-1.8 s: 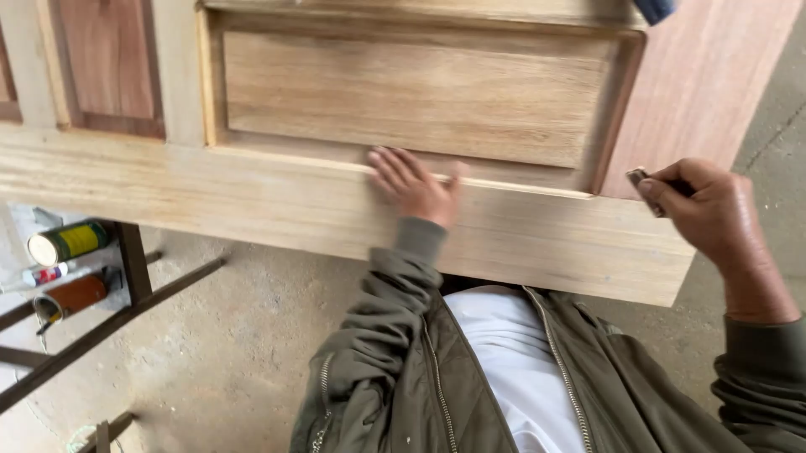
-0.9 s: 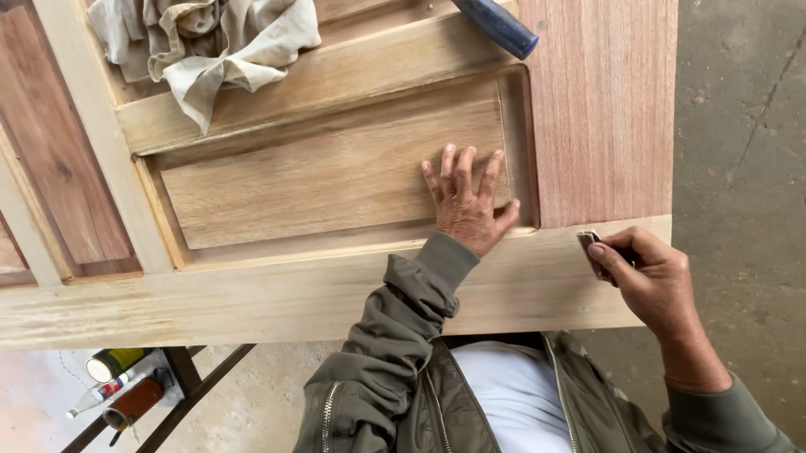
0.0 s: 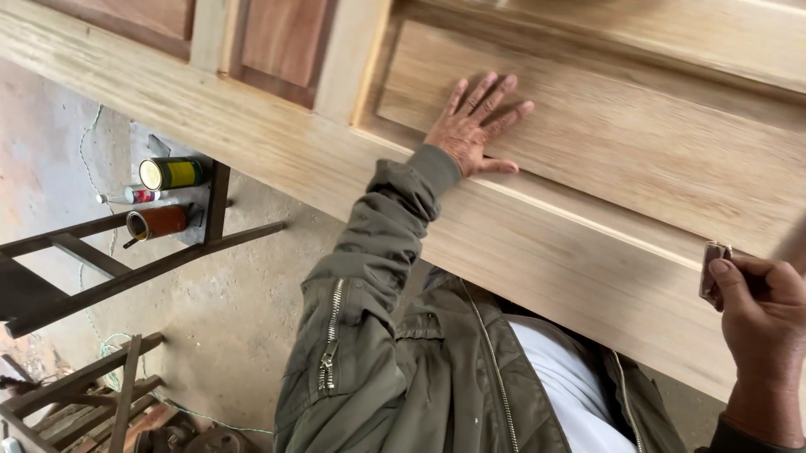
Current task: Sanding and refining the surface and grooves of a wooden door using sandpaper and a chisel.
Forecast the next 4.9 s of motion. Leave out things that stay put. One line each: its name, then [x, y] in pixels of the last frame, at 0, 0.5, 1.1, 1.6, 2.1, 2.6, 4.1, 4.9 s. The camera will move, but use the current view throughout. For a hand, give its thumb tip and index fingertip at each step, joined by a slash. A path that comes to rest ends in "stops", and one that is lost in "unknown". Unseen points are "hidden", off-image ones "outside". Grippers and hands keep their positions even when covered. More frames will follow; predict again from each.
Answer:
folded piece of brown sandpaper: [714, 272] [475, 158] [415, 173] [455, 189] [358, 170] [333, 154] [335, 155] [352, 98]
left hand: [515, 170]/[527, 103] [310, 147]/[286, 116] [295, 192]/[274, 165] [297, 164]/[257, 144] [291, 160]/[257, 144] [288, 157]/[242, 135] [265, 62]/[253, 44] [258, 60]/[242, 39]
right hand: [719, 263]/[730, 264] [483, 158]/[484, 161] [418, 178]/[428, 177] [463, 187]/[465, 187] [361, 169]/[371, 170] [329, 152]/[335, 154] [330, 154]/[341, 157] [347, 92]/[354, 103]

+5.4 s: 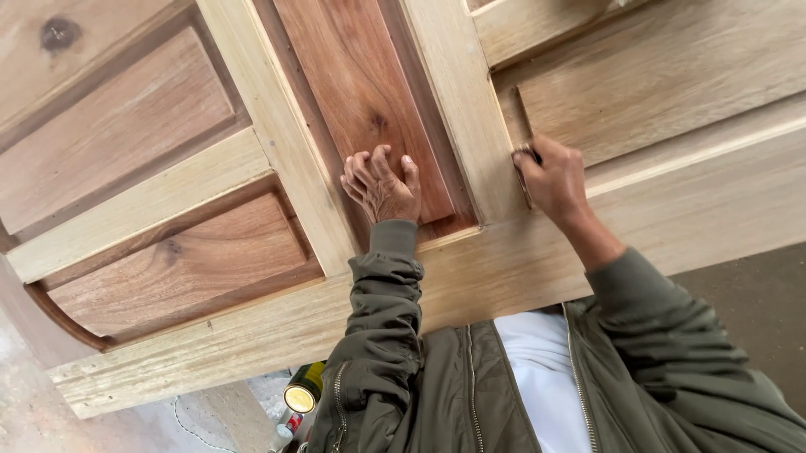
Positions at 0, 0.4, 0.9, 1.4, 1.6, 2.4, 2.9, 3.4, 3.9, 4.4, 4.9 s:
folded piece of brown sandpaper: [524, 160] [513, 126] [527, 177] [517, 150] [504, 101] [538, 203] [539, 205] [500, 88] [506, 102] [542, 188] [526, 181]
left hand: [405, 160]/[387, 152] [406, 161]/[387, 152] [406, 162]/[387, 151] [406, 163]/[387, 151] [406, 162]/[388, 151] [494, 231]/[468, 208] stops
right hand: [519, 155]/[536, 168] [510, 123]/[527, 139] [519, 170]/[526, 175] [511, 146]/[517, 145] [496, 106]/[502, 103] [534, 205]/[539, 206] [535, 203]/[541, 205] [498, 81]/[506, 90] [499, 103]/[506, 100] [538, 183]/[548, 182] [530, 180]/[533, 181]

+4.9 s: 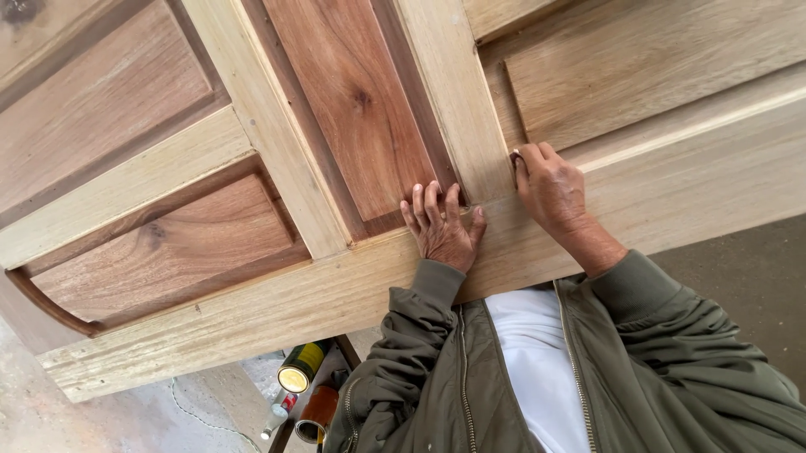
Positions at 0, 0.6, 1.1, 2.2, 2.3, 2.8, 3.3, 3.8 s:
folded piece of brown sandpaper: [515, 161] [509, 138] [508, 142] [487, 60] [491, 79] [503, 118] [503, 91] [502, 97]
right hand: [519, 160]/[522, 161] [508, 138]/[516, 143] [511, 136]/[515, 146] [486, 63]/[494, 61] [487, 81]/[494, 79] [506, 118]/[510, 121] [500, 85]/[507, 90] [507, 107]/[508, 103]

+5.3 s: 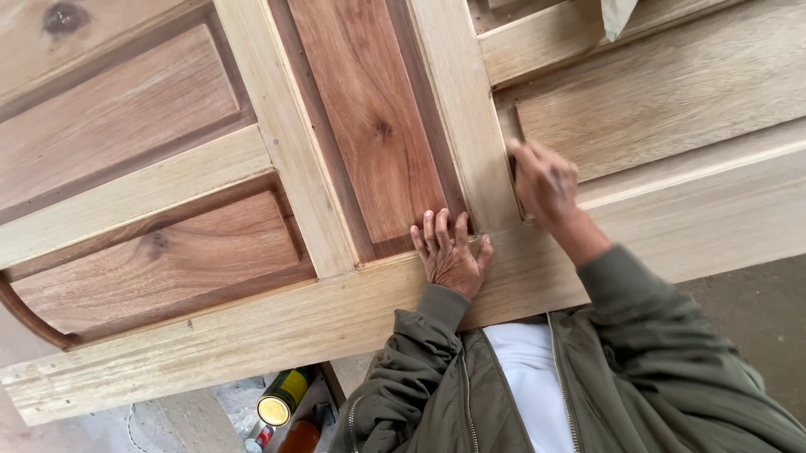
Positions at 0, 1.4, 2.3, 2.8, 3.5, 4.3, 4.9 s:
folded piece of brown sandpaper: [513, 154] [505, 112] [512, 121] [506, 104] [530, 202] [512, 132] [563, 214]
left hand: [487, 241]/[463, 216] [487, 240]/[464, 214] [489, 241]/[467, 215] [490, 238]/[466, 216] [487, 241]/[464, 216] [489, 238]/[458, 213] [478, 228]/[447, 228]
right hand: [520, 155]/[510, 152] [513, 110]/[507, 105] [510, 132]/[519, 133] [506, 104]/[512, 105] [532, 193]/[538, 195] [534, 133]/[527, 137] [564, 211]/[569, 211]

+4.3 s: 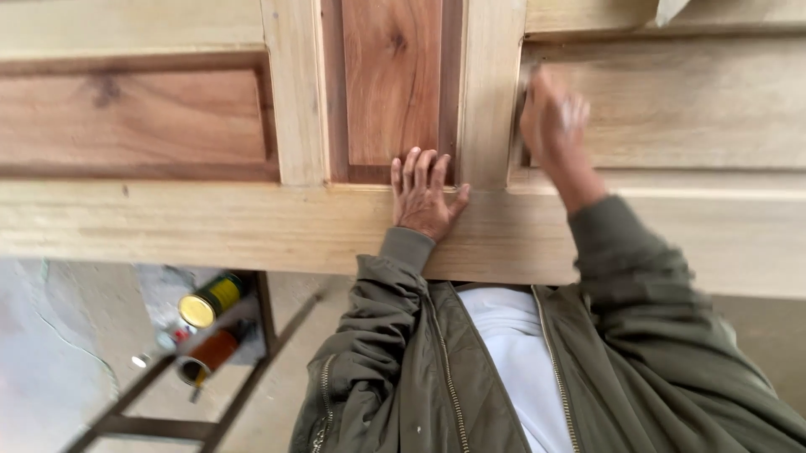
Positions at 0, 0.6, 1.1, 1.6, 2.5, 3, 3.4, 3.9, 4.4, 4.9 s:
folded piece of brown sandpaper: [525, 88] [545, 188] [567, 193] [552, 190] [533, 189] [518, 191] [514, 186] [524, 165] [547, 159] [532, 136]
left hand: [466, 190]/[444, 156] [459, 178]/[428, 167] [458, 179]/[430, 167] [458, 179]/[432, 170] [459, 179]/[433, 167] [459, 176]/[432, 167] [458, 178]/[431, 167] [459, 176]/[431, 167] [528, 159]/[508, 139] [514, 134]/[522, 131]
right hand: [546, 97]/[539, 99] [547, 184]/[551, 187] [587, 181]/[560, 187] [577, 174]/[549, 187] [538, 183]/[530, 186] [513, 186]/[520, 188] [528, 170]/[514, 177] [530, 158]/[526, 156] [540, 149]/[542, 141] [664, 180]/[662, 170]

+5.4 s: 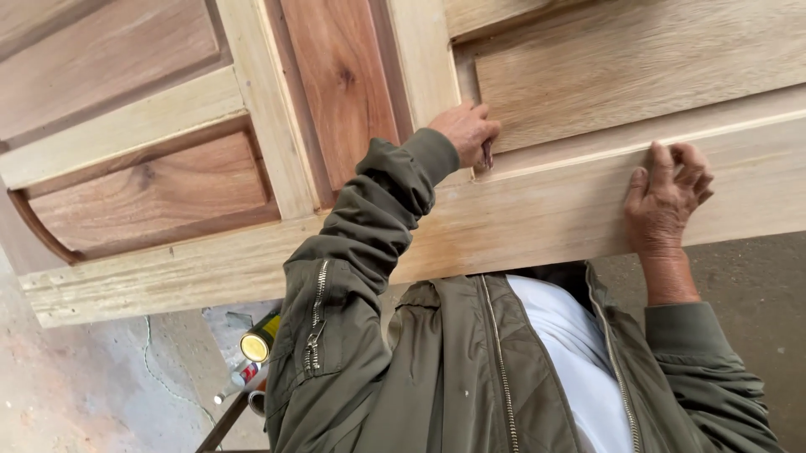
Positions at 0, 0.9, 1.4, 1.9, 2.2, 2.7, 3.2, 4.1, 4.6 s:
folded piece of brown sandpaper: [486, 155] [482, 146] [476, 170] stops
left hand: [484, 146]/[486, 146] [486, 132]/[479, 135] [490, 159]/[480, 159] [485, 161]/[479, 162] [483, 158]/[481, 159] [484, 144]/[478, 145] [476, 172]/[481, 163] [485, 169]/[483, 158] [485, 172]/[486, 166]
right hand: [640, 170]/[652, 145] [616, 176]/[643, 152] [615, 177]/[642, 152] [615, 178]/[643, 154] [616, 177]/[643, 153] [613, 179]/[640, 155] stops

